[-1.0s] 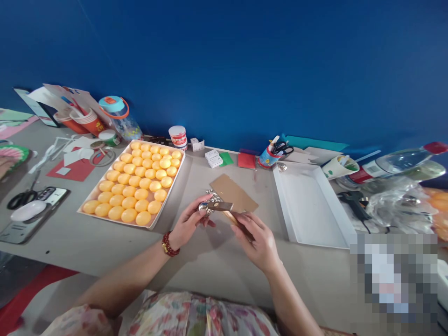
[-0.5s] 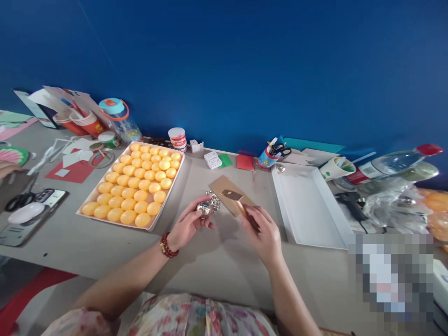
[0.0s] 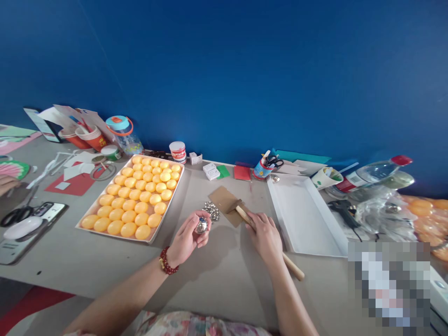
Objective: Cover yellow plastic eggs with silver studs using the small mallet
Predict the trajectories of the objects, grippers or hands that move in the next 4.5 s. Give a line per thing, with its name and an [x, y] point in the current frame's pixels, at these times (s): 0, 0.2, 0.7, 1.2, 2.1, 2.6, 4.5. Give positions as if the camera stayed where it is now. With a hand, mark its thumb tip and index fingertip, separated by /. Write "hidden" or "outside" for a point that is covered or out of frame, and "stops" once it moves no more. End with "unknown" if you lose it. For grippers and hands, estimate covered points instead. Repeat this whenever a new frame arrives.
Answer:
silver-studded egg: [201, 225] [206, 228] [210, 237] [216, 245] [234, 234] [233, 232] [231, 218]
left hand: [199, 216]/[209, 218] [203, 223]/[213, 216] [204, 220]/[221, 225] [210, 221]/[224, 229] [231, 218]/[235, 214] [232, 217]/[231, 217] unknown
right hand: [249, 222]/[246, 214] [224, 237]/[224, 218] [206, 246]/[206, 233] [210, 266]/[207, 231] [236, 250]/[224, 221] [232, 247]/[221, 219] [235, 220]/[226, 200]

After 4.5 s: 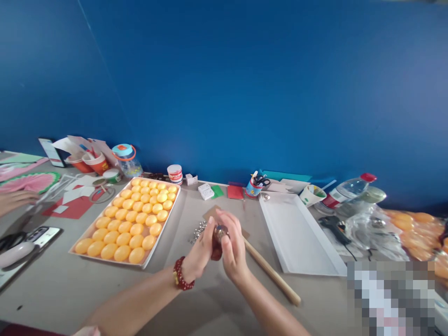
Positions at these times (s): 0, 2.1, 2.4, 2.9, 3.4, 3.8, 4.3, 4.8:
silver-studded egg: [221, 233] hidden hidden [215, 232] [229, 232] [229, 234] [229, 238] [231, 234]
right hand: [224, 235]/[216, 216] [217, 228]/[210, 209] [231, 221]/[234, 200] [217, 240]/[214, 223] [221, 238]/[224, 222] [222, 245]/[226, 223] [223, 249]/[225, 225] [230, 247]/[229, 222]

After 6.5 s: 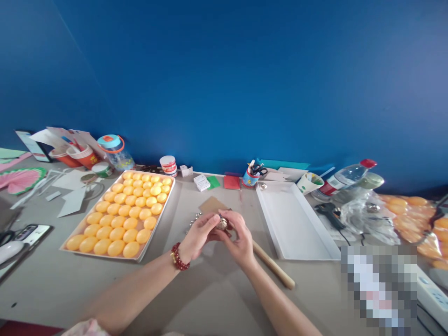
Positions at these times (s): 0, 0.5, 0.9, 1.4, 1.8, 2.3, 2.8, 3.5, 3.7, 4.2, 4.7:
silver-studded egg: [222, 223] [224, 221] [218, 220] [225, 223] [226, 230] [226, 230] [244, 215] [291, 199] stops
left hand: [219, 214]/[226, 220] [222, 221]/[224, 217] [226, 231]/[218, 215] [225, 230]/[229, 212] [227, 236]/[228, 220] [226, 234]/[229, 219] [228, 237]/[226, 207] [220, 224]/[224, 220] [221, 226]/[224, 222] [226, 239]/[228, 241] [226, 242]/[227, 245]
right hand: [219, 230]/[221, 214] [223, 231]/[226, 215] [224, 231]/[226, 215] [233, 223]/[225, 216] [230, 227]/[225, 222] [232, 223]/[224, 222] [246, 215]/[245, 207] [294, 199]/[292, 193] [287, 201]/[281, 191] [288, 189]/[277, 185] [292, 188]/[284, 187]

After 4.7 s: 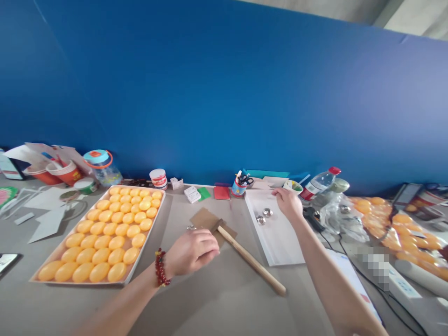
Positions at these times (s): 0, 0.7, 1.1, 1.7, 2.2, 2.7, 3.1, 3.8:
silver-studded egg: [267, 213] [267, 213] [291, 251] [274, 244] stops
silver-studded egg: [260, 219] [260, 219] [260, 219] [260, 219] [269, 232] [266, 234] [267, 234] [209, 250]
left hand: [218, 253]/[219, 256] [218, 256]/[219, 260] [216, 254]/[218, 258] [215, 254]/[217, 258] [214, 253]/[216, 257] [215, 253]/[217, 257] [215, 254]/[218, 258] [220, 258]/[227, 236]
right hand: [277, 196]/[270, 196] [292, 232]/[285, 227] [290, 251]/[285, 236] [272, 244]/[273, 230] [268, 231]/[265, 224] [270, 231]/[265, 228] [266, 232]/[266, 229] [226, 254]/[220, 232]

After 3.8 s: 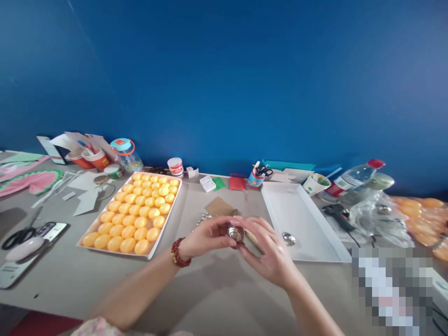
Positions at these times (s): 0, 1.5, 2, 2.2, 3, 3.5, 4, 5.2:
silver-studded egg: [235, 233] [229, 229] [280, 210] [289, 224] [284, 228] stops
left hand: [236, 245]/[244, 224] [231, 237]/[234, 221] [232, 227]/[236, 216] [232, 225]/[236, 223] [208, 208]/[214, 207] [169, 224]/[173, 220] [155, 216]/[161, 207] [216, 257]/[216, 243]
right hand: [243, 242]/[237, 220] [234, 237]/[229, 218] [277, 217]/[276, 208] [286, 223]/[286, 218] [301, 230]/[298, 223] [250, 242]/[250, 248] [239, 247]/[237, 251] [223, 262]/[220, 244]

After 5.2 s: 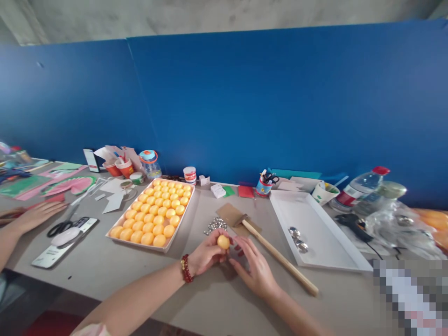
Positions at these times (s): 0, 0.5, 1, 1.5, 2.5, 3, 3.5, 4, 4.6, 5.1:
yellow plastic egg: [223, 242] [220, 249] [217, 240] [220, 236] [222, 232] [225, 238] [226, 239] [225, 240] stops
left hand: [228, 251]/[227, 239] [225, 246]/[229, 245] [220, 246]/[220, 240] [222, 241]/[223, 231] [218, 232]/[224, 227] [222, 238]/[227, 230] [227, 244]/[230, 233] [227, 248]/[229, 234] stops
right hand: [234, 258]/[231, 239] [222, 259]/[218, 237] [232, 231]/[228, 229] [229, 229]/[226, 232] [236, 240]/[237, 243] [235, 244]/[236, 247] stops

